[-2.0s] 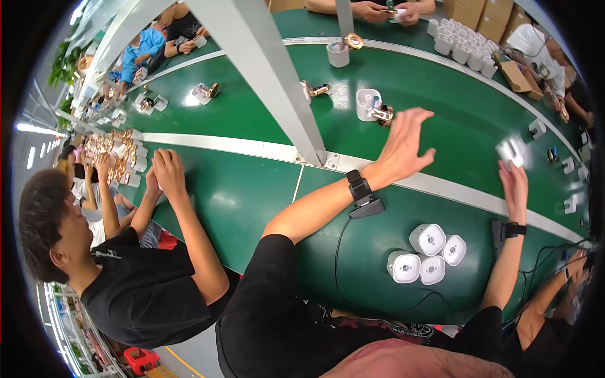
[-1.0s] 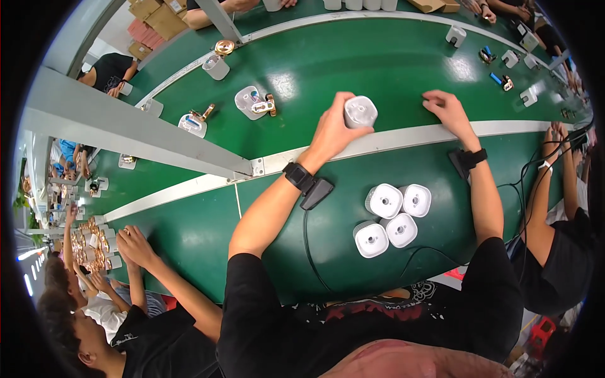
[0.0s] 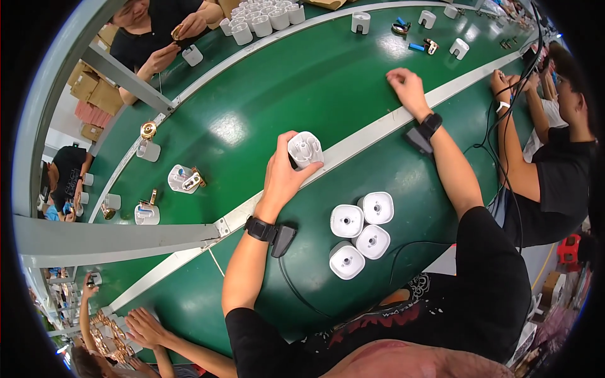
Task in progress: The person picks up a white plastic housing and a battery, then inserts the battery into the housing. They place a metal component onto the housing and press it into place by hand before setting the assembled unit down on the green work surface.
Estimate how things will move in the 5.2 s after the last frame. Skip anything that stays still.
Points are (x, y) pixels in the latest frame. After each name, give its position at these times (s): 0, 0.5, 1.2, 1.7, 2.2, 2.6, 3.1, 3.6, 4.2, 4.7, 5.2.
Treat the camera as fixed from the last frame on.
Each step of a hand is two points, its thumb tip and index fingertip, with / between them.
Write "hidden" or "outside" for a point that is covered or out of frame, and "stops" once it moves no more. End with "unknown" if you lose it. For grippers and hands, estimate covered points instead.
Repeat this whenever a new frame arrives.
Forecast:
white plastic housing: (305, 151) (317, 147) (303, 157) (301, 158) (304, 159) (302, 165) (303, 166) (305, 167) (309, 164) (313, 163) (240, 145)
gold metal component with blue battery: (426, 46) (426, 46) (417, 59) (391, 83) (292, 124) (275, 189) (281, 207) (290, 198) (310, 172) (320, 166) (239, 138)
white plastic housing: (459, 48) (459, 48) (459, 48) (459, 48) (459, 48) (459, 48) (459, 48) (459, 48) (459, 48) (459, 48) (431, 56)
left hand: (320, 164)/(298, 135) (329, 165)/(306, 136) (323, 162)/(302, 136) (323, 160)/(302, 133) (329, 170)/(306, 134) (328, 175)/(306, 137) (328, 175)/(307, 139) (328, 175)/(309, 140) (327, 175)/(305, 137) (328, 176)/(306, 136) (259, 141)/(223, 130)
right hand: (389, 78)/(389, 74) (411, 58)/(418, 43) (412, 68)/(418, 66) (404, 71)/(392, 73) (344, 99)/(339, 97) (332, 134)/(332, 132) (331, 140)/(330, 137) (329, 147)/(328, 138) (333, 153)/(328, 147) (336, 146)/(328, 147) (419, 65)/(421, 59)

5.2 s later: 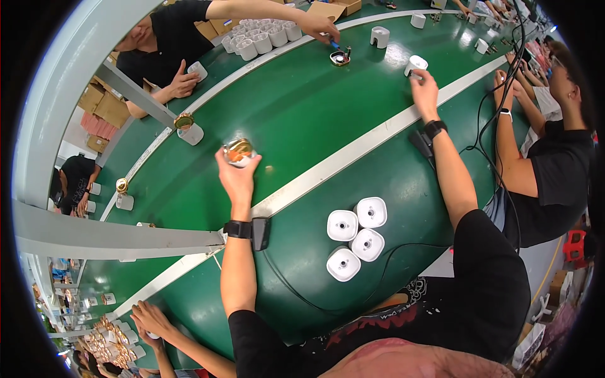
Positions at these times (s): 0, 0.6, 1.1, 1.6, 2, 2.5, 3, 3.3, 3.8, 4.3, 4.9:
white plastic housing: (240, 156) (204, 178) stops
gold metal component with blue battery: (239, 149) (195, 173) stops
white plastic housing: (416, 66) (411, 75) (302, 150) (290, 157) (286, 157) (280, 156) (278, 156) (281, 159) (295, 165) (298, 165) (315, 159)
left hand: (259, 156)/(225, 145) (247, 156)/(212, 154) (312, 172)/(296, 144) (308, 172)/(292, 147) (303, 170)/(286, 147) (301, 167)/(282, 145) (300, 167)/(276, 140) (304, 170)/(282, 142) (315, 183)/(300, 149) (317, 186)/(307, 156) (316, 185)/(308, 157)
right hand: (409, 77)/(410, 71) (407, 82)/(414, 74) (321, 152)/(325, 153) (322, 157)/(321, 157) stops

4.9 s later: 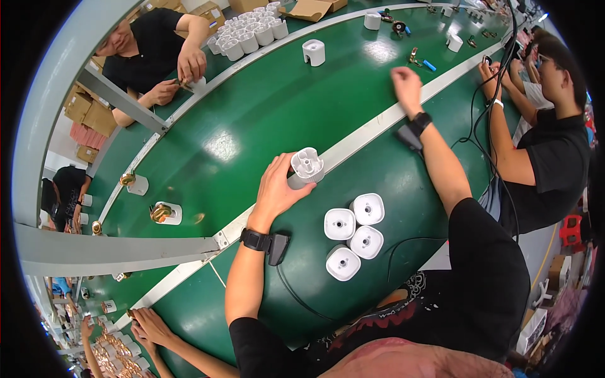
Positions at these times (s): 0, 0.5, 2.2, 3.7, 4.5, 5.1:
gold metal component with blue battery: (419, 60) (408, 61) (261, 174) (261, 176) (262, 184) (265, 195)
right hand: (388, 78)/(388, 76) (415, 68)/(419, 62) (319, 143)/(311, 134) (324, 140)/(320, 135) (321, 142)/(323, 138) (325, 144)/(325, 144)

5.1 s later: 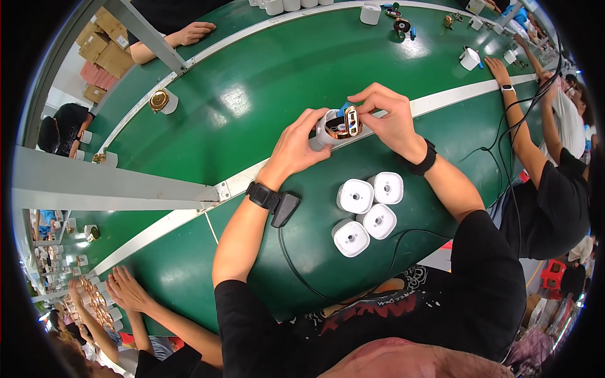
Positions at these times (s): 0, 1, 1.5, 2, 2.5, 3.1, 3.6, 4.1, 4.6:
white plastic housing: (329, 129) (329, 128) (331, 129) (329, 130) (328, 128) (333, 136) (331, 137) (313, 115) (270, 106)
gold metal component with blue battery: (345, 122) (343, 145) (344, 148) (342, 153) (335, 143) (303, 117) (307, 117) (285, 110) (256, 102)
left hand: (329, 146)/(330, 112) (328, 141)/(325, 113) (327, 145)/(327, 115) (328, 145)/(329, 116) (332, 149)/(325, 113) (319, 156)/(318, 116) (318, 161)/(319, 119) (312, 135)/(304, 100) (275, 116)/(254, 96)
right hand: (359, 113)/(360, 112) (352, 133)/(361, 133) (349, 139)/(357, 137) (347, 130)/(344, 125) (354, 124)/(332, 113) (340, 124)/(322, 111) (341, 141)/(321, 119) (349, 115)/(334, 81) (441, 62)/(452, 50)

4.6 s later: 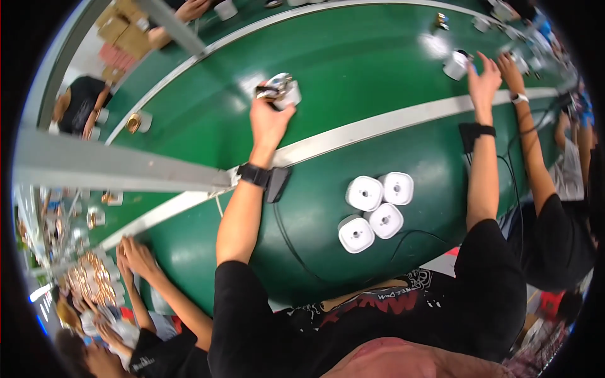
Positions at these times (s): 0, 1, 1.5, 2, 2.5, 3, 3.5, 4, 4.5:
white plastic housing: (286, 94) (185, 143) stops
gold metal component with blue battery: (273, 89) (170, 145) stops
white plastic housing: (457, 65) (372, 121) (340, 109) (339, 111) (345, 125) (346, 129) (348, 134) (340, 133) (270, 95)
gold metal component with blue battery: hidden (475, 66) (458, 61) (452, 77) (393, 89) (385, 100) (353, 104) (351, 108) (276, 79)
left hand: (292, 104)/(272, 83) (352, 135)/(341, 94) (336, 123)/(320, 91) (345, 127)/(333, 95) (346, 136)/(343, 100) (344, 142)/(352, 107) (349, 145)/(352, 108) (356, 146)/(354, 110) (294, 100)/(266, 80)
right hand: (466, 63)/(478, 52) (357, 117)/(346, 110) (456, 74)/(466, 67) (448, 70)/(447, 70) (369, 94)/(366, 84) (361, 112)/(357, 101) (356, 116)/(349, 108) (360, 119)/(352, 112) (430, 87)/(425, 75)

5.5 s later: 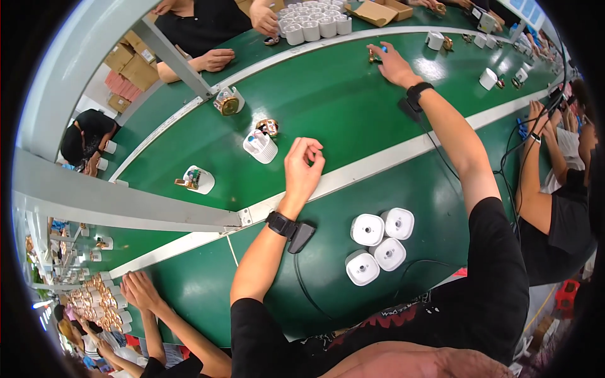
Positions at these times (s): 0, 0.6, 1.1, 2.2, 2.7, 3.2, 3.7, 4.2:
gold metal component with blue battery: (376, 55) (375, 71) (359, 132) (403, 109) (413, 109) (413, 118) (408, 123) (402, 122)
white plastic housing: (367, 230) (367, 230) (367, 230) (350, 157) (349, 140) (344, 135) (351, 138) (361, 138)
left hand: (319, 153)/(318, 148) (336, 147)/(329, 132) (365, 155)/(361, 142) (341, 179)/(348, 136) (345, 157)/(341, 120) (339, 150)/(342, 118) (346, 149)/(355, 125) (358, 150)/(359, 121)
right hand: (380, 64)/(376, 48) (386, 67)/(385, 68) (371, 123)/(359, 126) (400, 103)/(387, 105) (387, 126)/(384, 122) (383, 140)/(384, 134) (379, 145)/(378, 139) (380, 140)/(372, 122)

